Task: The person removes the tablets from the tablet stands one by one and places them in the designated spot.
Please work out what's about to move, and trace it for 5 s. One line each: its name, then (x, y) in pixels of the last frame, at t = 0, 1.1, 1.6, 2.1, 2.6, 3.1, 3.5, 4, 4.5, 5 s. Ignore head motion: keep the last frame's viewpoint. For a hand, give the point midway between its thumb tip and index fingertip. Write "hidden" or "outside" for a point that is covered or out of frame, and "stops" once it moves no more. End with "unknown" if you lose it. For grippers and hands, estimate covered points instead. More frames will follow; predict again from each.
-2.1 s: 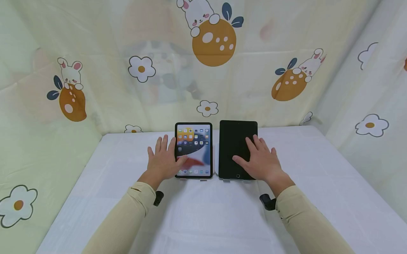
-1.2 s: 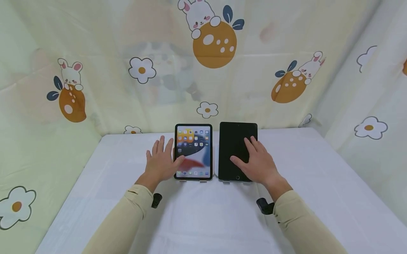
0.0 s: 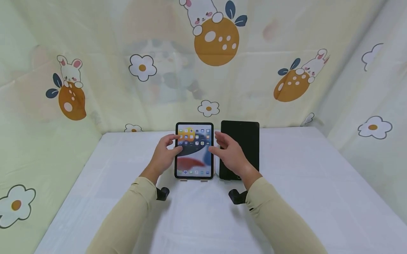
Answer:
right hand: (219, 139) (212, 134) (210, 136) (211, 136) (211, 135) (211, 135) (213, 136) (215, 134) (216, 137) (214, 139)

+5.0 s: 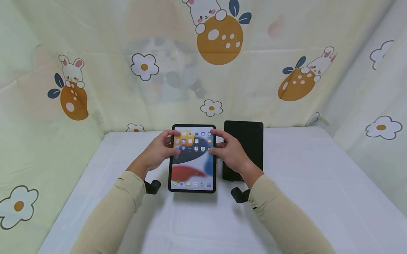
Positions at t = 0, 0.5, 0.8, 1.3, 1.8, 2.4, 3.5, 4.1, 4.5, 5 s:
tablet with lit screen: (193, 158) (184, 166) (179, 172) (169, 183) (160, 191) (150, 198) (143, 199) stops
left hand: (188, 142) (179, 148) (173, 154) (163, 165) (155, 173) (147, 179) (141, 179) stops
right hand: (217, 139) (209, 147) (204, 151) (195, 160) (187, 169) (178, 177) (172, 178) (173, 177) (172, 178) (171, 179)

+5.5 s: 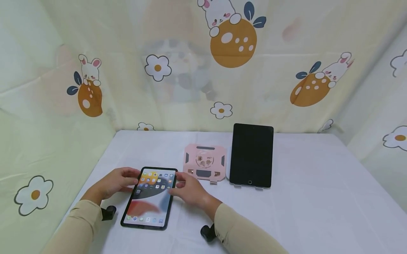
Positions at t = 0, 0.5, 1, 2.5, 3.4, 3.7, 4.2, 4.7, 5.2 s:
black tablet with dark screen: (252, 155) (252, 155) (252, 155) (252, 155) (252, 156) (252, 156) (252, 156) (255, 154) (263, 156)
left hand: (149, 176) (159, 165) (185, 163) (241, 139) (247, 137) (248, 137) (248, 137) (250, 135) (256, 136)
right hand: (180, 179) (197, 173) (241, 165) (280, 141) (273, 140) (270, 140) (270, 141) (273, 137) (281, 138)

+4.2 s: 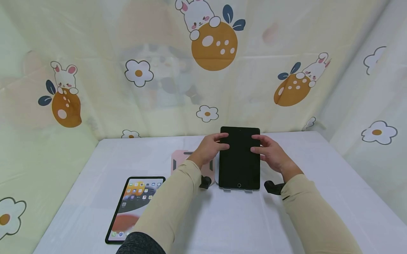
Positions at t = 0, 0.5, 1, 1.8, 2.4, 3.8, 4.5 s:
black tablet with dark screen: (240, 158) (242, 156) (250, 157) (264, 179) (274, 192) (291, 208) (297, 213)
left hand: (235, 139) (236, 137) (242, 138) (254, 156) (262, 167) (275, 183) (279, 189)
right hand: (256, 142) (259, 138) (267, 138) (281, 156) (292, 168) (306, 183) (311, 187)

